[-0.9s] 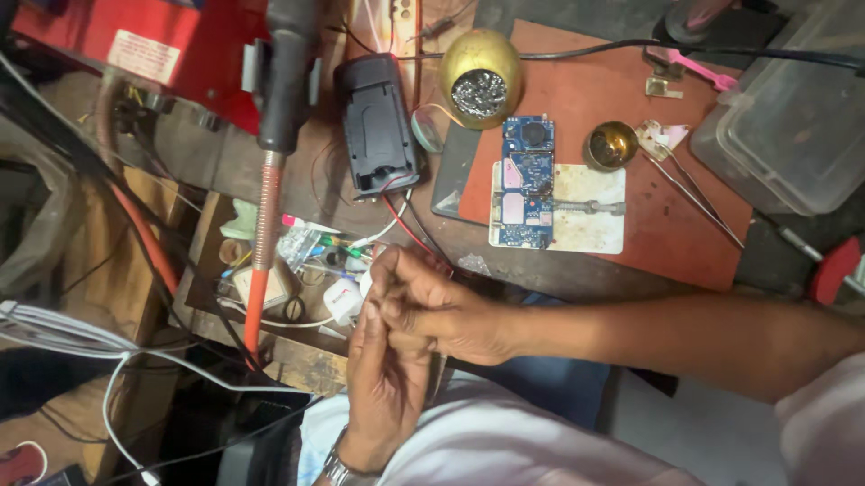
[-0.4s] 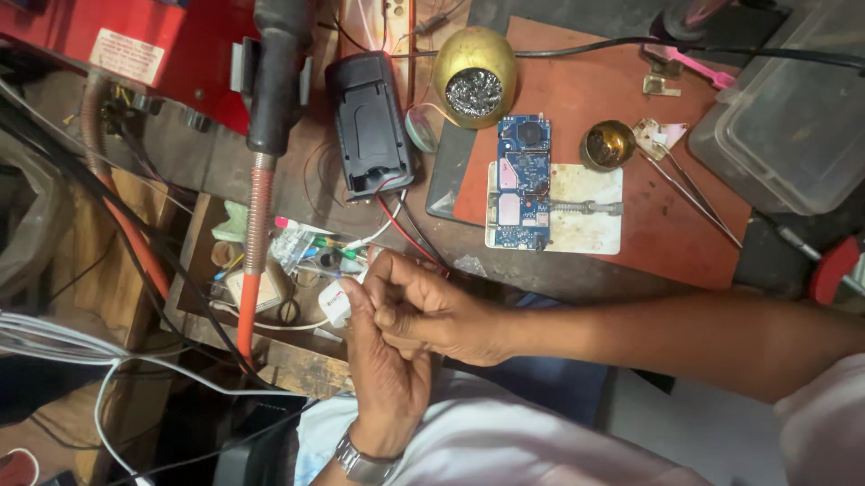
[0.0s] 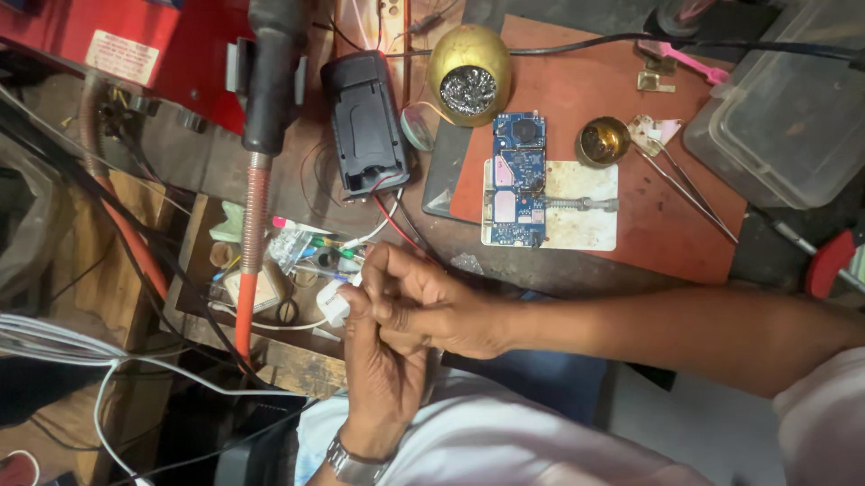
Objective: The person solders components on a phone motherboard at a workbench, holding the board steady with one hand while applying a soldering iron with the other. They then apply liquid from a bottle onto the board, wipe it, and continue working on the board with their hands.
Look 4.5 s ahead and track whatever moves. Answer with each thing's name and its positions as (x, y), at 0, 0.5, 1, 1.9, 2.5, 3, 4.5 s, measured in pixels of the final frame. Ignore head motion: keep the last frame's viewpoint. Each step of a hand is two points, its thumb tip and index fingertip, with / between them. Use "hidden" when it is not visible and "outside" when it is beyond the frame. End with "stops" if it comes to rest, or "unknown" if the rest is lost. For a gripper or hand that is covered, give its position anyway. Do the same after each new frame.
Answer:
left hand: (345, 293)/(394, 265) (341, 284)/(385, 283) (361, 297)/(387, 261) (364, 288)/(399, 278) (386, 300)/(399, 290) (383, 316)/(385, 306) (378, 333)/(383, 339)
right hand: (374, 312)/(378, 300) (371, 329)/(381, 313) (375, 305)/(383, 292) (384, 310)/(392, 298) (380, 315)/(389, 300) (377, 336)/(385, 323) (383, 375)/(394, 348)

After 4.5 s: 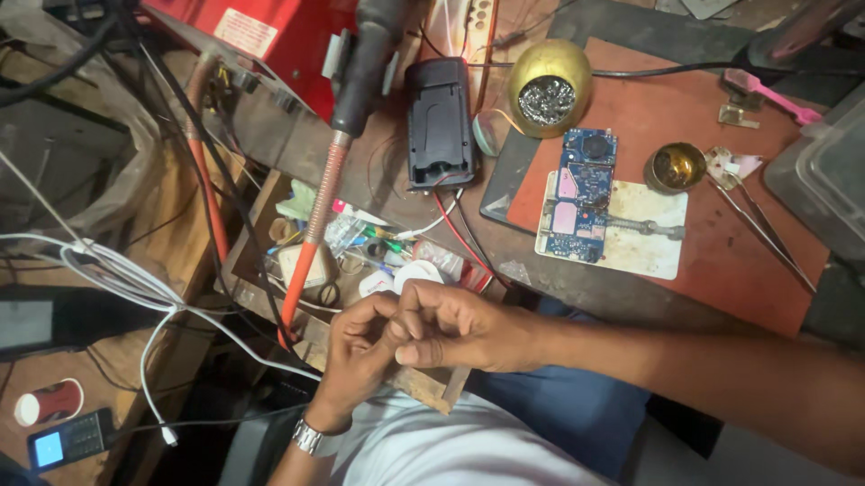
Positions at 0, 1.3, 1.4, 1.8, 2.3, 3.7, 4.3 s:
left hand: (406, 324)/(409, 333) (401, 341)/(398, 347) (397, 338)/(394, 342) (404, 347)/(400, 335) (392, 344)/(397, 331) (391, 349)/(393, 341) (406, 285)/(403, 268)
right hand: (406, 361)/(422, 338) (401, 374)/(407, 357) (402, 369)/(403, 350) (407, 352)/(406, 334) (401, 347)/(405, 334) (404, 368)/(406, 353) (356, 297)/(375, 284)

